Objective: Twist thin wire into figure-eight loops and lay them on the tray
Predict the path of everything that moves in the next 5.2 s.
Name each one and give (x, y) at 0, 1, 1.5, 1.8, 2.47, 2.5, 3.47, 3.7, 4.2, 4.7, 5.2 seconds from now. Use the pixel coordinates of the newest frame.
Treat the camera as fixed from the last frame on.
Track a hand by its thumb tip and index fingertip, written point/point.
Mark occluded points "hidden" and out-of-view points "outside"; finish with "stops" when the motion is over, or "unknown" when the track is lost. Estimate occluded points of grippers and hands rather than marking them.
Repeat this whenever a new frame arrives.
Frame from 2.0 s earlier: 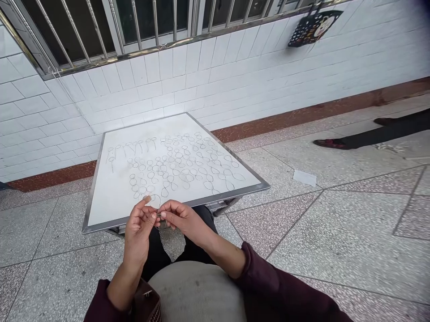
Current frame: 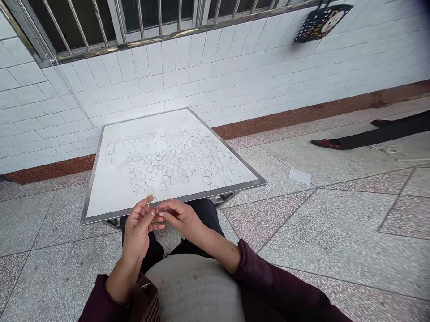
thin wire loop: (155, 206) (153, 208) (154, 207) (153, 207) (140, 207) (140, 207) (148, 204) (148, 204) (126, 195) (152, 201) (156, 202)
left hand: (154, 208)/(151, 197) (148, 207)/(144, 199) (149, 208)/(145, 199) (149, 208)/(144, 199) (141, 207)/(134, 195) (142, 207)/(135, 195) (150, 206)/(145, 195) (147, 204)/(143, 193) (129, 197)/(124, 187) (152, 208)/(145, 187) (156, 209)/(145, 191)
right hand: (161, 213)/(157, 210) (159, 214)/(160, 217) (163, 209)/(163, 216) (162, 212)/(160, 218) (165, 221)/(160, 222) (165, 220)/(160, 220) (161, 219)/(156, 220) (162, 219)/(159, 223) (170, 226)/(169, 232) (153, 207)/(153, 208) (158, 204)/(159, 208)

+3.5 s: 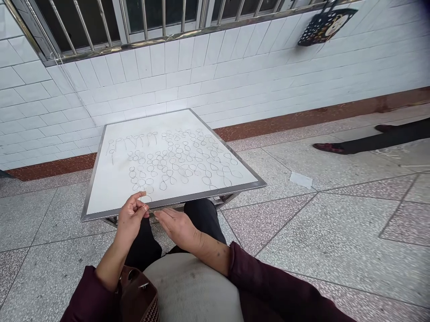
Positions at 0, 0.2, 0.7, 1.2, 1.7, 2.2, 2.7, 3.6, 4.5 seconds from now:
thin wire loop: (148, 202) (147, 201) (126, 193) (151, 199) (156, 200) (156, 200) (155, 201) (157, 199) (162, 202)
left hand: (149, 204)/(145, 193) (147, 202)/(143, 191) (129, 194)/(124, 184) (152, 205)/(145, 185) (156, 207)/(145, 189) (154, 207)/(146, 192) (154, 208)/(148, 194) (157, 210)/(150, 194) (161, 217)/(154, 202)
right hand: (160, 217)/(155, 218) (161, 217)/(158, 221) (169, 224)/(167, 230) (152, 204)/(152, 206) (157, 202)/(159, 206) (157, 203)/(158, 207) (155, 205)/(155, 208) (154, 203)/(158, 206) (165, 191)/(167, 194)

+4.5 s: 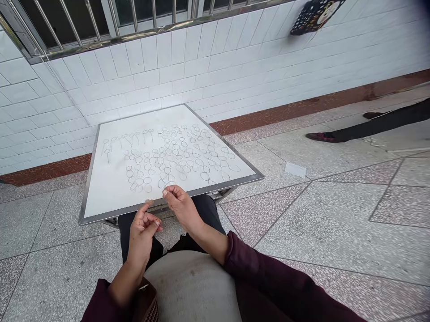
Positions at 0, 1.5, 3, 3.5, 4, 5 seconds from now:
thin wire loop: (161, 202) (125, 198) (118, 153) stops
left hand: (160, 217)/(152, 202) (128, 204)/(127, 197) (122, 159)/(119, 158) (121, 156)/(118, 155) (120, 179)/(116, 173) (126, 172)/(121, 165)
right hand: (162, 191)/(165, 193) (181, 199)/(179, 199) unknown

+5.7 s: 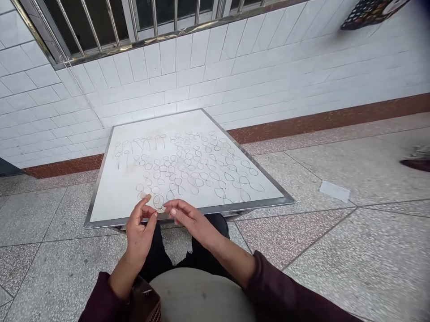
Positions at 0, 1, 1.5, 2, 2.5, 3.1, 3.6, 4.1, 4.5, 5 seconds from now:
thin wire loop: (159, 205) (158, 227) (158, 230) (159, 242) (160, 245) (160, 244) (161, 227) (157, 224) stops
left hand: (155, 211)/(149, 195) (154, 231)/(149, 213) (157, 238)/(154, 219) (146, 258)/(158, 240) (159, 265)/(163, 236) (154, 255)/(162, 224) (158, 233)/(151, 216) (156, 231)/(149, 215) stops
right hand: (171, 208)/(165, 207) (158, 227)/(161, 230) (168, 227)/(162, 225) (175, 243)/(169, 247) (165, 252)/(165, 256) (165, 254)/(169, 258) (169, 233)/(167, 235) (167, 235)/(164, 237) (167, 234)/(163, 236) (167, 234)/(161, 229)

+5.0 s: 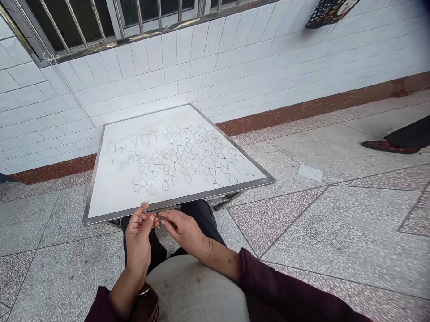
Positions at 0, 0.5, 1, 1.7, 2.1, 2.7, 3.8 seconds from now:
thin wire loop: (154, 210) (151, 212) (147, 214) (138, 211) (151, 214) (153, 208) (154, 215)
left hand: (152, 214)/(146, 203) (152, 216)/(146, 205) (147, 216)/(140, 204) (139, 215)/(127, 198) (152, 216)/(140, 195) (150, 214)/(141, 199) (157, 218)/(149, 199)
right hand: (164, 220)/(159, 216) (165, 222)/(156, 218) (171, 226)/(161, 224) (176, 219)/(170, 219) (154, 217)/(152, 216) (154, 214)/(153, 213) (152, 219)/(155, 217)

